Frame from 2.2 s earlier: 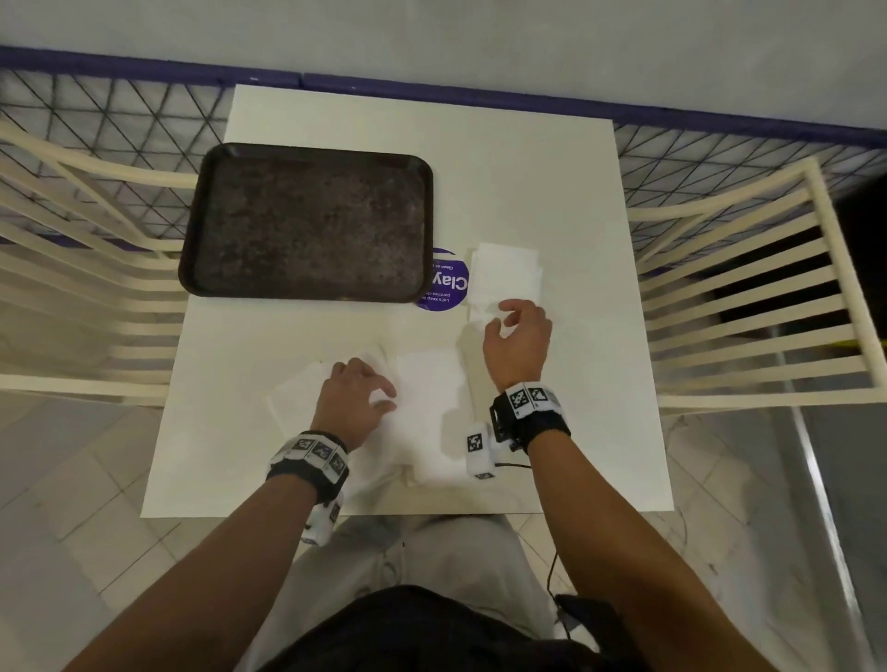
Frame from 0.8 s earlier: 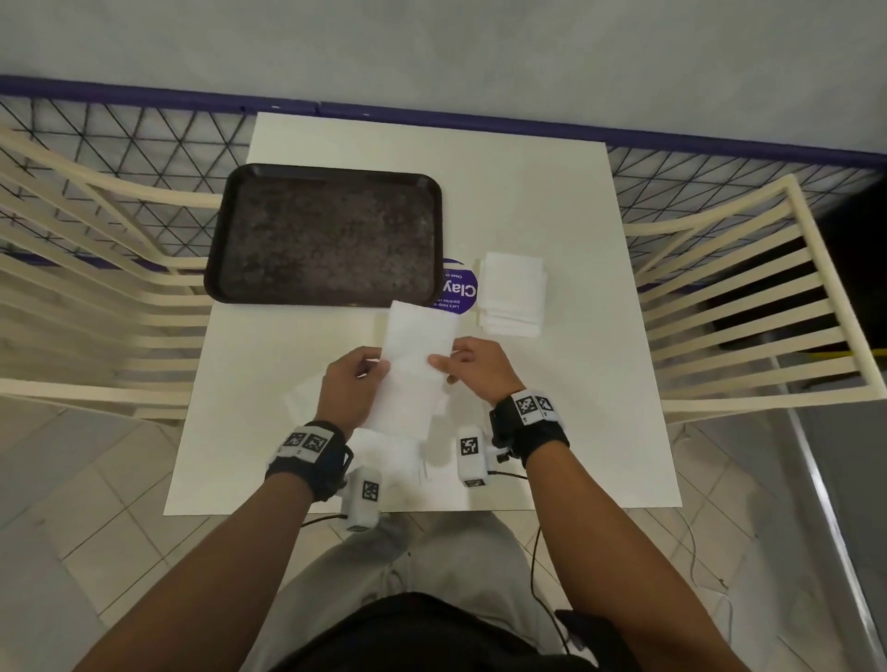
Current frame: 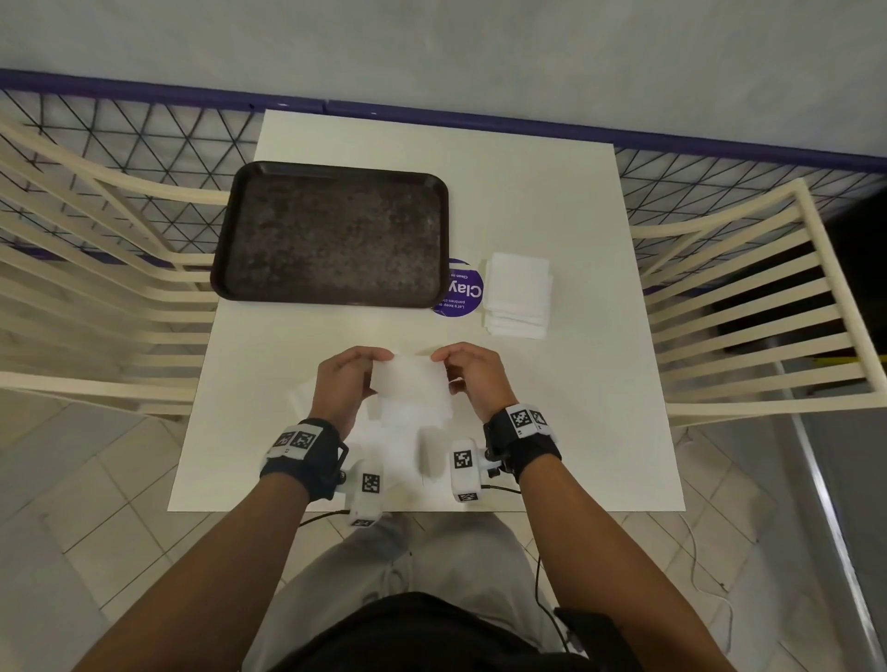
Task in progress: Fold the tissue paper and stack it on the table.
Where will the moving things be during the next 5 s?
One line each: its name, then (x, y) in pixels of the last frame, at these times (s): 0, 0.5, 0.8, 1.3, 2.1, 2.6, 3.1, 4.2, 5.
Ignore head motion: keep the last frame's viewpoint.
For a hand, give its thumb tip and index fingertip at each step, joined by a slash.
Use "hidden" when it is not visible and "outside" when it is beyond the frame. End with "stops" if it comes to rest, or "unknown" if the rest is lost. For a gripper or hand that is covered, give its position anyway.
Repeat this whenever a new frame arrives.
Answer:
white tissue paper: (410, 380) (415, 384) (415, 385) (396, 388) (405, 369) (514, 282) stops
white tissue paper: hidden hidden hidden hidden hidden (454, 412) (454, 412) (474, 381) (465, 365)
left hand: (370, 372)/(391, 363) (379, 360)/(384, 358) (385, 363)/(385, 358) (387, 368)/(387, 360) (368, 343)/(368, 347) (384, 401)/(388, 403) (434, 408)/(418, 398) (439, 376)/(435, 368) (419, 366)/(436, 359)
right hand: (452, 363)/(433, 363) (436, 357)/(436, 341) (424, 360)/(433, 340) (397, 359)/(401, 361) (423, 363)/(429, 364) (535, 279)/(542, 277) (466, 382)/(482, 374) (487, 369)/(509, 393) (508, 369)/(488, 361)

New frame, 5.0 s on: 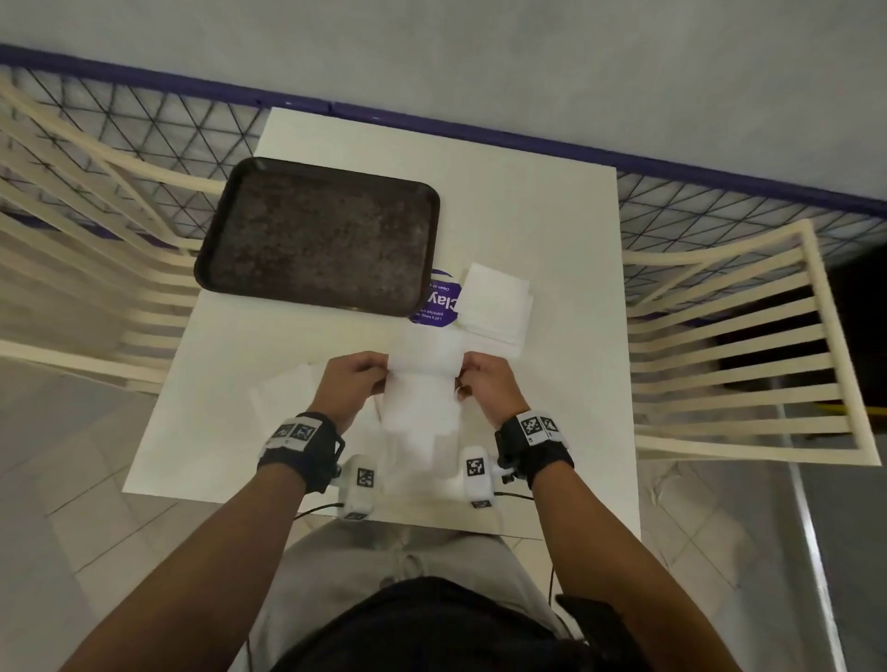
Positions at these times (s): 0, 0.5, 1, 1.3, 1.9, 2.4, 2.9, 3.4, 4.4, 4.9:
white tissue paper: (423, 380) (422, 391) (402, 382) (401, 373) (492, 297) stops
white tissue paper: hidden hidden hidden hidden (431, 405) (431, 405) (431, 405) (420, 376) (408, 393) (403, 398)
left hand: (381, 375)/(398, 370) (395, 357)/(391, 351) (377, 345)/(382, 348) (373, 335)/(376, 337) (383, 374)/(386, 381) (409, 386)/(395, 391) (416, 389)/(409, 391) (397, 365)/(392, 360) (385, 367)/(385, 350) (387, 363)/(389, 361)
right hand: (471, 387)/(450, 378) (444, 371)/(443, 357) (421, 353)/(422, 354) (424, 346)/(430, 349) (518, 300)/(522, 301) (523, 304)/(537, 298) (480, 382)/(474, 379) (436, 378)/(442, 380) (434, 374)/(432, 355) (401, 358)/(403, 362)

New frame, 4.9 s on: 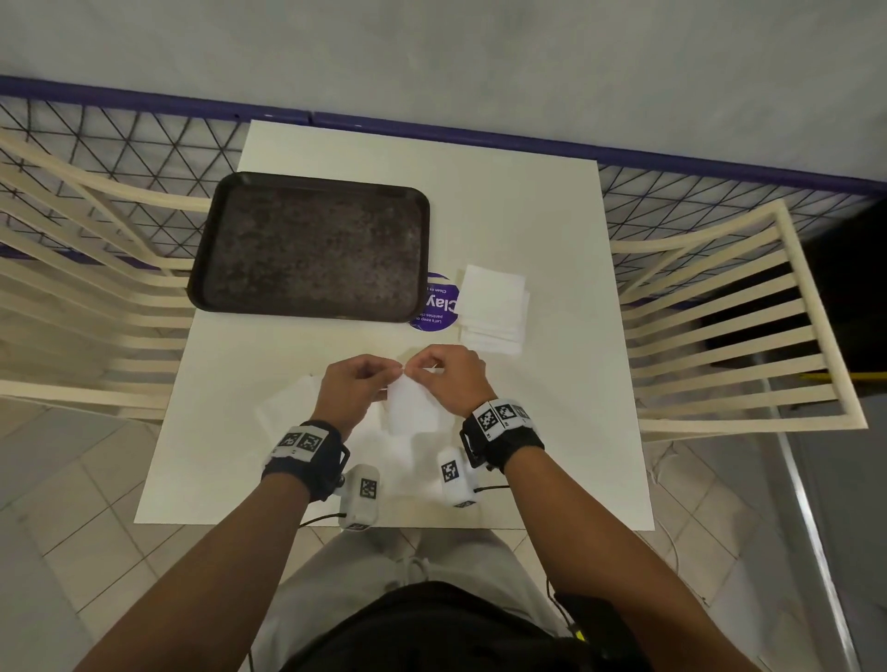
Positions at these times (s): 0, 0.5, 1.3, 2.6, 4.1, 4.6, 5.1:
white tissue paper: (416, 403) (416, 385) (494, 299) stops
white tissue paper: hidden hidden (421, 432) (424, 385) (418, 402) (402, 397) (410, 378)
left hand: (395, 369)/(396, 368) (383, 353)/(380, 354) (355, 373)/(356, 380) (396, 366)/(389, 368) (386, 380)/(389, 381) (375, 365)/(375, 367) (378, 340)/(380, 339)
right hand: (409, 364)/(411, 368) (433, 355)/(438, 357) (524, 299)/(524, 301) (432, 390)/(435, 390) (432, 373)/(431, 353) (423, 364)/(421, 365) (429, 363)/(439, 371)

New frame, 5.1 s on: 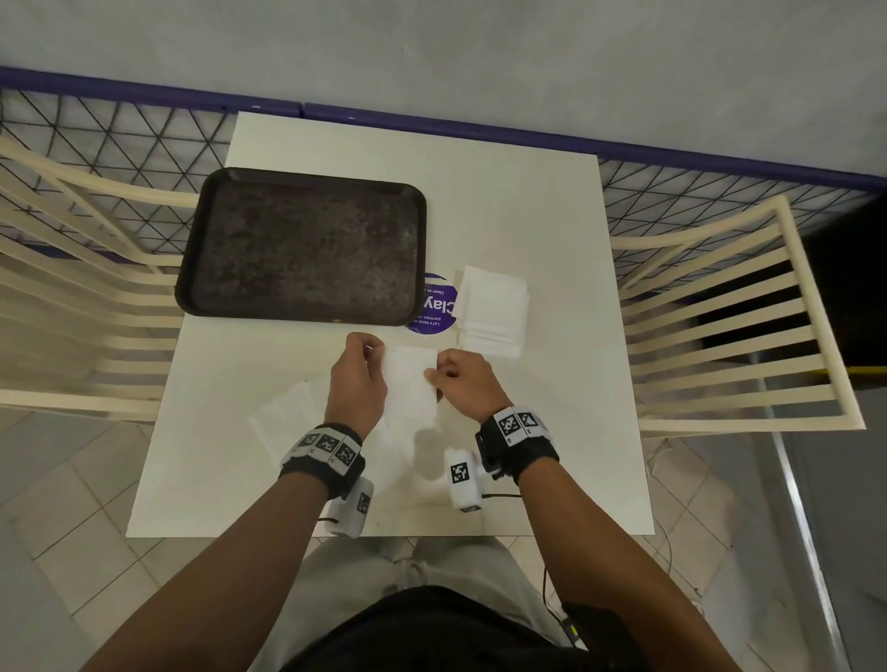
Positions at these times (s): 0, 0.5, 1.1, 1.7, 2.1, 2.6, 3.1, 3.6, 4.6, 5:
white tissue paper: (409, 385) (493, 303) stops
white tissue paper: hidden (360, 436) (360, 436) (360, 436) (380, 414) (385, 396) (396, 382) (410, 403) (403, 407) (396, 393)
left hand: (375, 347)/(378, 346) (365, 383)/(373, 387) (337, 389)/(344, 390) (305, 434)/(314, 425) (315, 421)/(317, 409) (358, 399)/(355, 400) (372, 386)/(380, 377) (388, 384)/(392, 376) (377, 386)/(397, 386) (371, 363)/(373, 366)
right hand: (428, 370)/(438, 378) (519, 300)/(522, 302) (508, 322)/(510, 313) (366, 423)/(376, 422) (394, 414)/(398, 411) (392, 393)/(407, 386) (407, 382)/(405, 390) (434, 389)/(434, 385) (409, 380)/(410, 374) (427, 366)/(425, 368)

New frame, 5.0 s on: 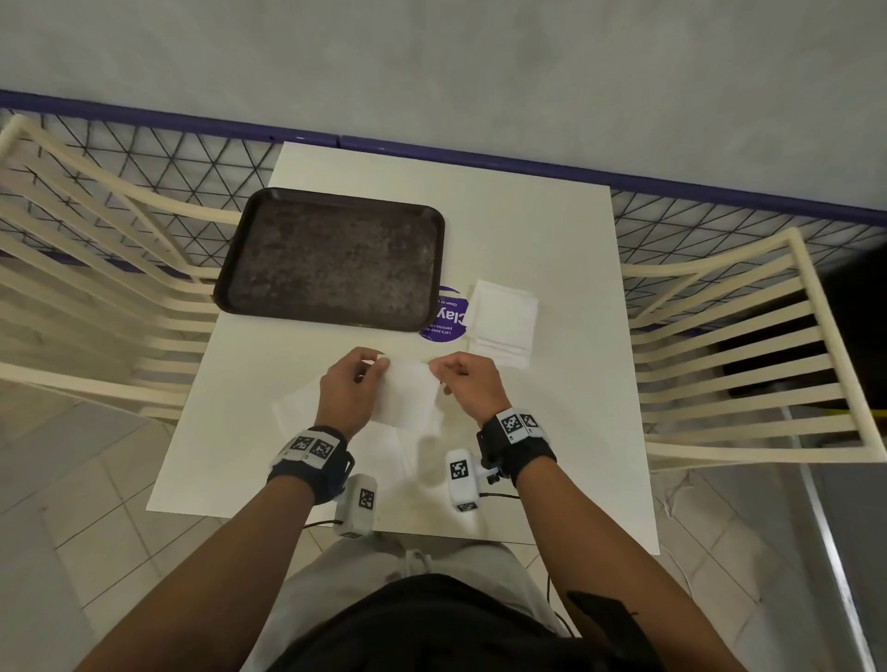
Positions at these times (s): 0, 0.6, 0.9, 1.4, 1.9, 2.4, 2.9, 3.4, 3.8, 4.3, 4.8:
white tissue paper: (405, 392) (473, 319) (499, 315) stops
white tissue paper: hidden (366, 429) (366, 429) (366, 429) (366, 429) (368, 431) (375, 417) (385, 389) (390, 388) (387, 404) (384, 395)
left hand: (382, 359)/(384, 362) (376, 356)/(378, 359) (339, 385)/(341, 387) (347, 408)/(330, 407) (334, 411)/(333, 411) (351, 411)/(344, 407) (346, 392)/(344, 391) (372, 386)/(371, 390) (362, 387)/(368, 379) (369, 377)/(370, 370) (362, 364)/(367, 365)
right hand: (434, 365)/(432, 367) (496, 322)/(500, 327) (522, 317)/(529, 321) (447, 368)/(444, 362) (380, 425)/(393, 426) (387, 431)/(387, 434) (402, 399)/(411, 395) (408, 387)/(407, 388) (421, 389)/(413, 382) (413, 371)/(410, 367) (408, 367)/(408, 367)

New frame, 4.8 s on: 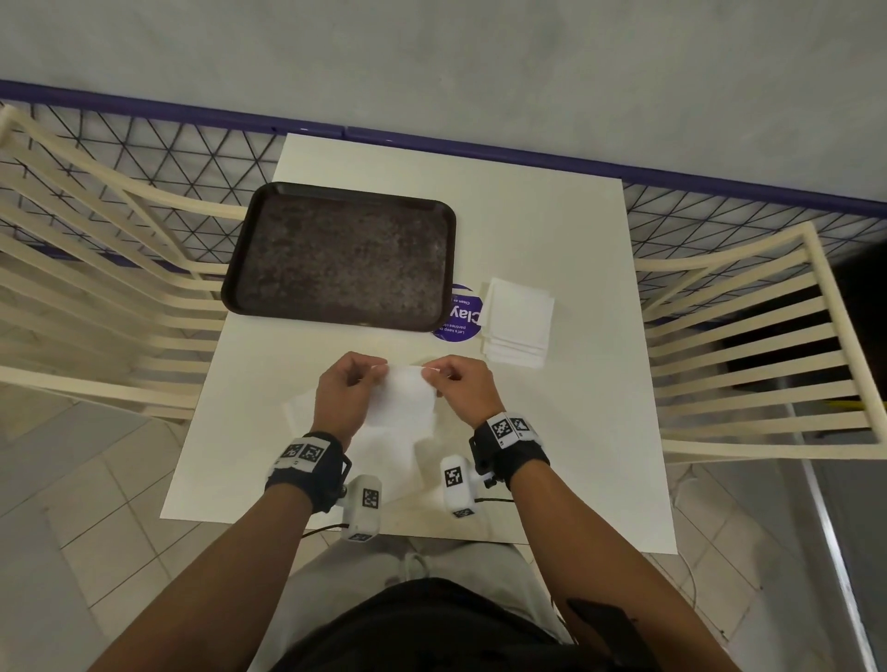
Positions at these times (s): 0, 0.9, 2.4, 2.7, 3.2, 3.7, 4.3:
white tissue paper: (402, 399) (506, 308) (515, 316) stops
white tissue paper: hidden (382, 439) (370, 420) (378, 401) (385, 404) (388, 399) (387, 413)
left hand: (380, 368)/(384, 368) (374, 390)/(377, 391) (362, 412)/(350, 431) (358, 396)/(357, 397) (357, 397)/(364, 392) (349, 392)/(369, 390) (367, 389)/(368, 390)
right hand: (426, 371)/(425, 370) (530, 321)/(529, 320) (392, 413)/(399, 405) (401, 400)/(413, 390) (417, 393)/(414, 387) (419, 379)/(414, 386) (402, 382)/(403, 364)

